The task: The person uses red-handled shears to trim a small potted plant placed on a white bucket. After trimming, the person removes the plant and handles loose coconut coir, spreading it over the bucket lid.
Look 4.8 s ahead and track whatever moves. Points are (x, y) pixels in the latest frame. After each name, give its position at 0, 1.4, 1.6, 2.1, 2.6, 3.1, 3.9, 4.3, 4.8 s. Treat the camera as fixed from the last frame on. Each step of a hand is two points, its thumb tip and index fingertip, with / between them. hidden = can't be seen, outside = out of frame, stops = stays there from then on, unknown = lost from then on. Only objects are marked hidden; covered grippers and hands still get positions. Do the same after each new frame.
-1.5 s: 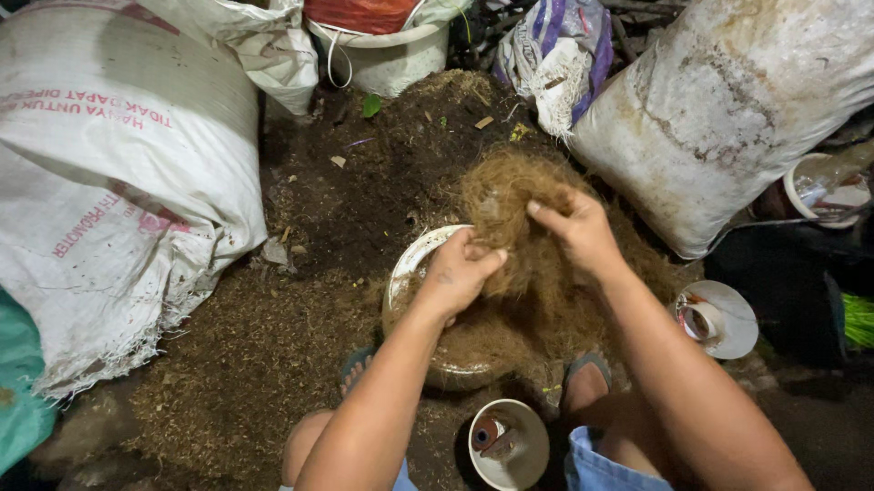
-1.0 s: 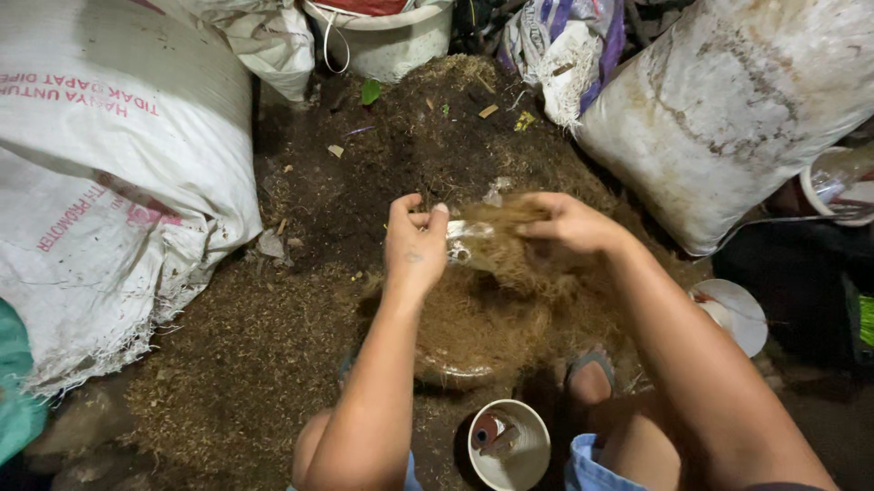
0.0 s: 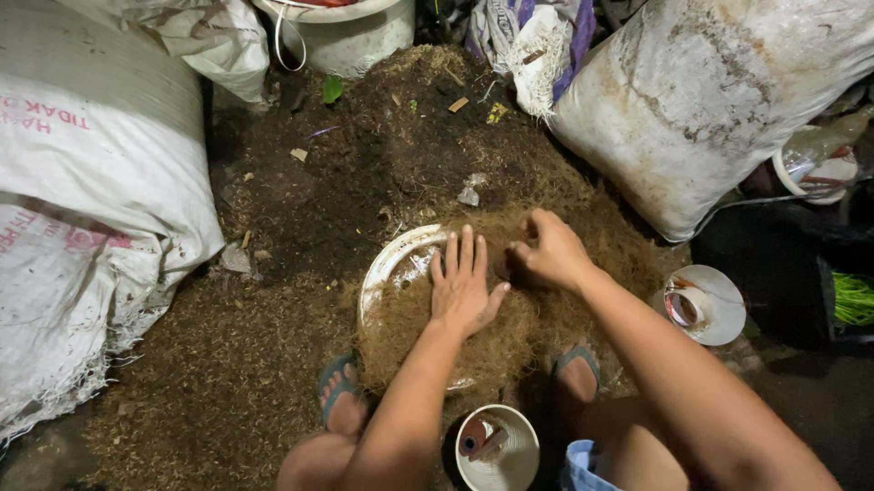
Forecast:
clump of brown coconut coir: (503, 256) (489, 277) (474, 277) (479, 272) (501, 264) stops
left hand: (504, 286)/(480, 237) (324, 181)/(325, 171) (379, 225)/(371, 205) (427, 298)/(422, 283) (453, 264)/(444, 229) (450, 277)/(436, 237) (455, 278)/(442, 234) (455, 284)/(439, 242) (455, 292)/(441, 246)
right hand: (513, 251)/(524, 233) (504, 258)/(484, 240) (460, 293)/(441, 282) (497, 237)/(490, 228) (589, 254)/(599, 244) (558, 287)/(565, 264) (553, 332)/(551, 310) (550, 315)/(554, 306) (558, 290)/(565, 282)

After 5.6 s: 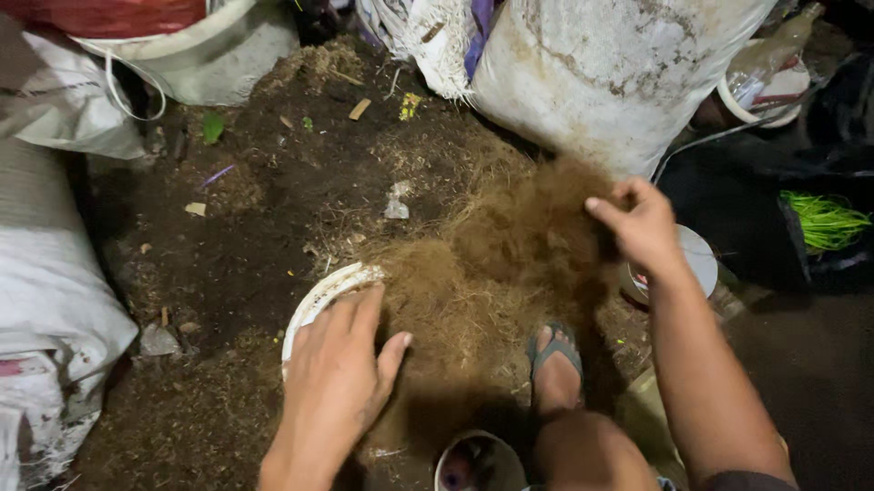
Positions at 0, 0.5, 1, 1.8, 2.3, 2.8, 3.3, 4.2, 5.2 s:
clump of brown coconut coir: (544, 221) (581, 191) (555, 205) (686, 183) (360, 245) (394, 291) (403, 265) (384, 265) (407, 292)
left hand: (405, 336)/(374, 284) (498, 257)/(479, 234) (538, 189)/(535, 188) (536, 170)/(515, 186) (364, 289)/(358, 263) (349, 299)/(359, 285) (407, 311)/(386, 268) (373, 286)/(363, 269) (380, 297)/(383, 270)
right hand: (594, 205)/(613, 202) (649, 172)/(654, 154) (612, 270)/(622, 250) (752, 175)/(714, 109) (394, 276)/(387, 226) (407, 284)/(393, 264) (421, 251)/(415, 243) (414, 289)/(402, 239) (433, 283)/(412, 260)

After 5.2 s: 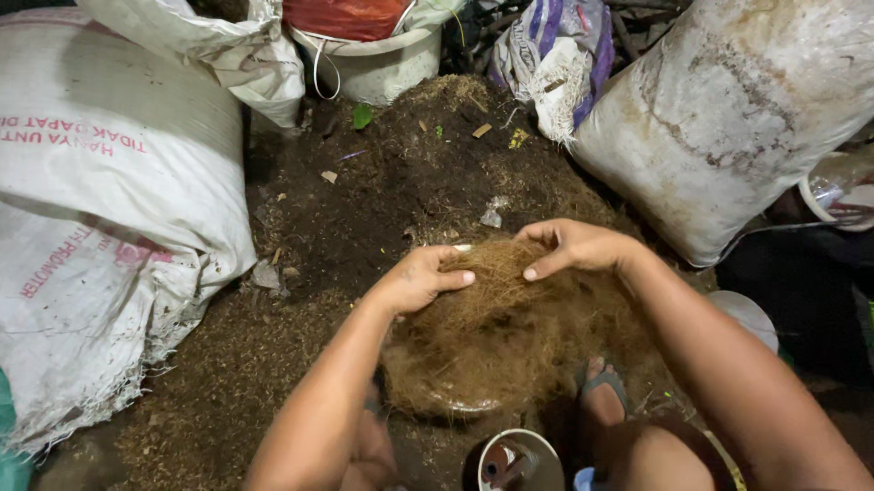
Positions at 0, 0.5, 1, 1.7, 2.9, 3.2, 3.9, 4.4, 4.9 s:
clump of brown coconut coir: (492, 284) (486, 294) (487, 291) (497, 297) (515, 299) (512, 297) (512, 299) (517, 304) (517, 310)
left hand: (473, 279)/(475, 261) (460, 277)/(448, 262) (456, 272)/(440, 243) (533, 333)/(511, 276) (540, 314)/(500, 259) (538, 315)/(495, 260) (540, 310)/(505, 255) (541, 322)/(512, 263) (545, 332)/(520, 266)
right hand: (525, 274)/(506, 256) (507, 259)/(504, 237) (505, 254)/(509, 237) (504, 267)/(503, 249) (528, 263)/(536, 255) (510, 258)/(526, 244) (524, 278)/(539, 262) (539, 285)/(549, 288) (548, 309)/(557, 314)

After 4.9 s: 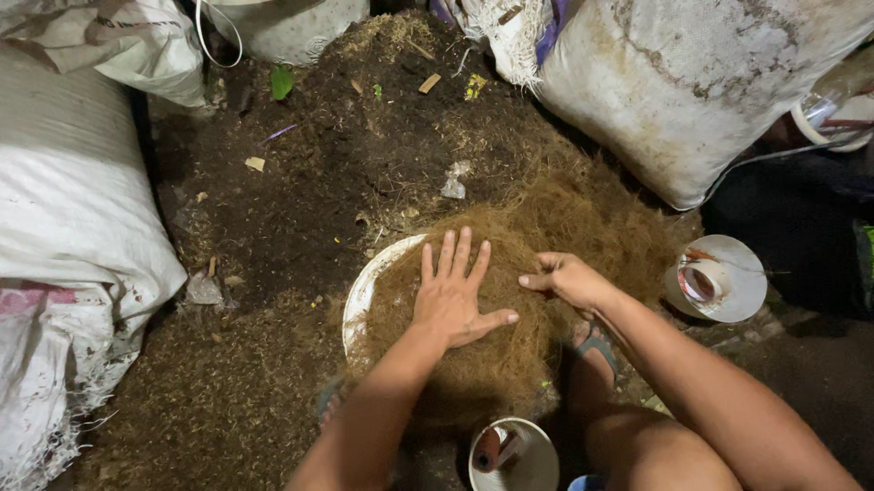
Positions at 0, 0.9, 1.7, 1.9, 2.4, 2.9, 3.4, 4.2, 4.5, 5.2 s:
clump of brown coconut coir: (489, 280) (450, 285) (450, 285) (450, 285) (450, 285) (450, 285) hidden hidden hidden hidden
clump of brown coconut coir: hidden (572, 230) (572, 230) (572, 230) (556, 213) (594, 185) (559, 227) (454, 274) (440, 271) (473, 257)
left hand: (519, 317)/(486, 241) (393, 236)/(380, 219) (390, 279)/(372, 268) (390, 281)/(373, 250) (458, 308)/(417, 243) (467, 310)/(421, 243) (503, 247)/(484, 231) (420, 274)/(421, 274) (416, 263)/(412, 249) (371, 252)/(387, 233)
right hand: (522, 281)/(531, 282) (497, 263)/(503, 231) (421, 330)/(408, 277) (421, 328)/(409, 275) (563, 190)/(585, 180) (623, 177)/(617, 167) (632, 227)/(577, 204) (528, 256)/(504, 245) (538, 250)/(502, 237) (618, 195)/(583, 191)

